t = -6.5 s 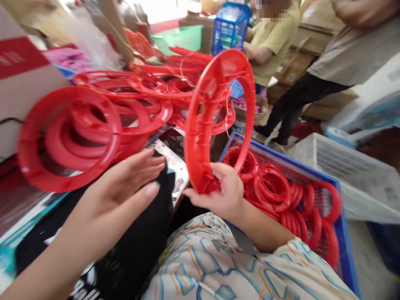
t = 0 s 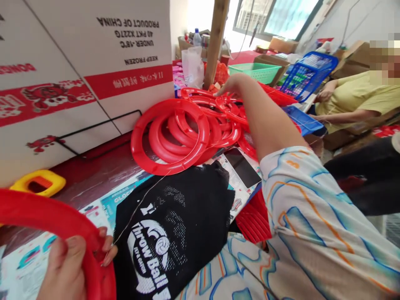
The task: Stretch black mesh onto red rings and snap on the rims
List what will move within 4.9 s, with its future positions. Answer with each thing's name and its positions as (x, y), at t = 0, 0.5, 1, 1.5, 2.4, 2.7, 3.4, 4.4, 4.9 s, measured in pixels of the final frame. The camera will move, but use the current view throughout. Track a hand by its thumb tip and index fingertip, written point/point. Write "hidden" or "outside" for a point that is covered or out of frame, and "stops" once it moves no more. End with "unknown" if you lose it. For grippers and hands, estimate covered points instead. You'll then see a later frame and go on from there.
red plastic ring: (59, 242) outside outside outside outside outside outside outside outside
thin light-string wire: (156, 183) (158, 178) (161, 172) (172, 174) (178, 177) (175, 178) (175, 173) (180, 173) (183, 173)
left hand: (99, 226)/(85, 243) (74, 222)/(83, 227) (84, 226)/(107, 218) (95, 217)/(101, 215) (137, 224)/(128, 215) (136, 233)/(134, 222) (141, 257)/(141, 215) (145, 238)/(147, 216) (148, 238)/(151, 226)

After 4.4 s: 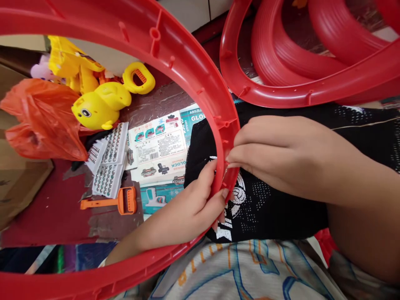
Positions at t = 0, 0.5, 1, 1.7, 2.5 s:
red plastic ring: (109, 150) (115, 150) (118, 148) (114, 170) (136, 185)
thin light-string wire: (353, 125) (366, 126) (366, 126) (349, 133) (333, 112)
left hand: (227, 190)/(229, 164) (231, 194)/(233, 179) (236, 202)/(237, 188) (234, 208)/(232, 169) (242, 194)/(241, 178)
right hand: (234, 154)/(234, 161) (232, 151)/(232, 159) (233, 151)/(235, 159) (225, 161)/(218, 170) (230, 162)/(231, 170)

